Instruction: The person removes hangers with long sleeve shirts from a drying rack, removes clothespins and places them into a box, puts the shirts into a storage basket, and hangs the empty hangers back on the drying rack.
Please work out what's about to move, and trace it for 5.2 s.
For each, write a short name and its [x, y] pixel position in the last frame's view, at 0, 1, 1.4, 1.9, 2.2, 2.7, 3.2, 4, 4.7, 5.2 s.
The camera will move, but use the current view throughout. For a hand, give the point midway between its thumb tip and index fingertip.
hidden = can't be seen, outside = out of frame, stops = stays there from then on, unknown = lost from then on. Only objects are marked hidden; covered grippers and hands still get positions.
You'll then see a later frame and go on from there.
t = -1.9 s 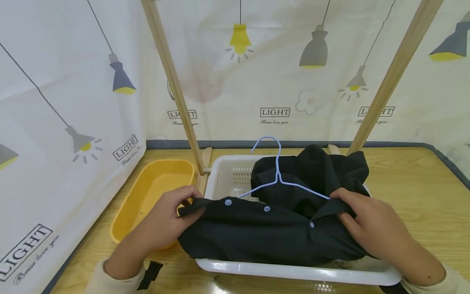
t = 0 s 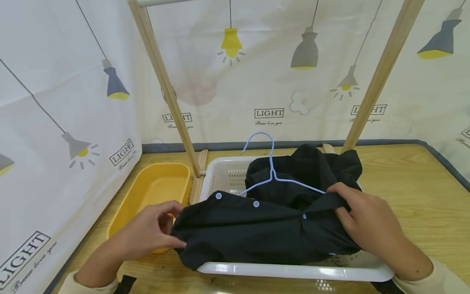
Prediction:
left hand: [190, 226] [186, 235] [186, 233] [187, 227] [189, 227] [190, 228] [193, 227] [204, 196] [234, 207] [230, 202]

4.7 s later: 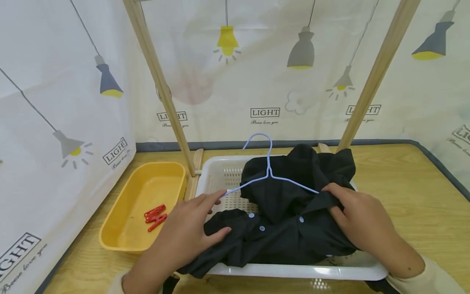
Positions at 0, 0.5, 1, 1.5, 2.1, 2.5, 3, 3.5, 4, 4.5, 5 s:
light blue wire hanger: [269, 180] [270, 180] [268, 180] [267, 181] [264, 180] [238, 180] [223, 181] [209, 178] [211, 163] [238, 165] [255, 159]
left hand: [230, 207] [226, 201] [218, 199] [214, 199] [207, 199] [185, 197] [172, 196] [160, 198] [163, 190] [184, 189] [199, 184]
right hand: [322, 197] [320, 196] [320, 196] [319, 196] [315, 198] [314, 199] [314, 199] [314, 200] [311, 204] [310, 206] [318, 193]

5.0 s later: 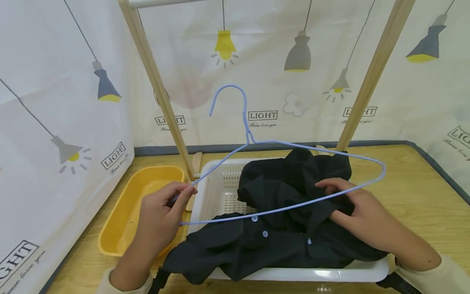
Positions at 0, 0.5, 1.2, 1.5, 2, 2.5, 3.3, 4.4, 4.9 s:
black long sleeve shirt: [283, 225] [285, 225] [285, 225] [288, 225] [290, 223] stops
light blue wire hanger: [254, 162] [254, 164] [267, 165] [283, 145] [324, 107] [367, 62] [358, 73] stops
left hand: [198, 188] [197, 190] [199, 192] [237, 239] [251, 245] stops
right hand: [316, 195] [347, 175] [357, 178] [370, 170] [406, 159] [435, 124] [424, 127] [331, 163] [323, 172]

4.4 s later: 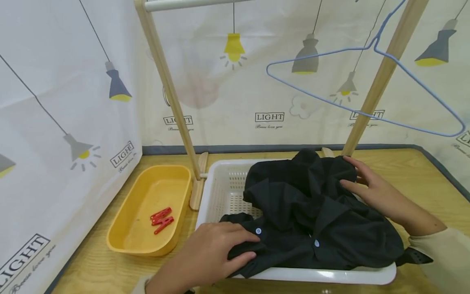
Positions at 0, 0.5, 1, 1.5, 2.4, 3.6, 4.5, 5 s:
left hand: [258, 244] [258, 243] [258, 243] [258, 243] [220, 235] [244, 211] stops
right hand: [338, 166] [329, 174] [319, 199] [315, 213] [313, 212] [314, 212] [320, 206] [338, 220]

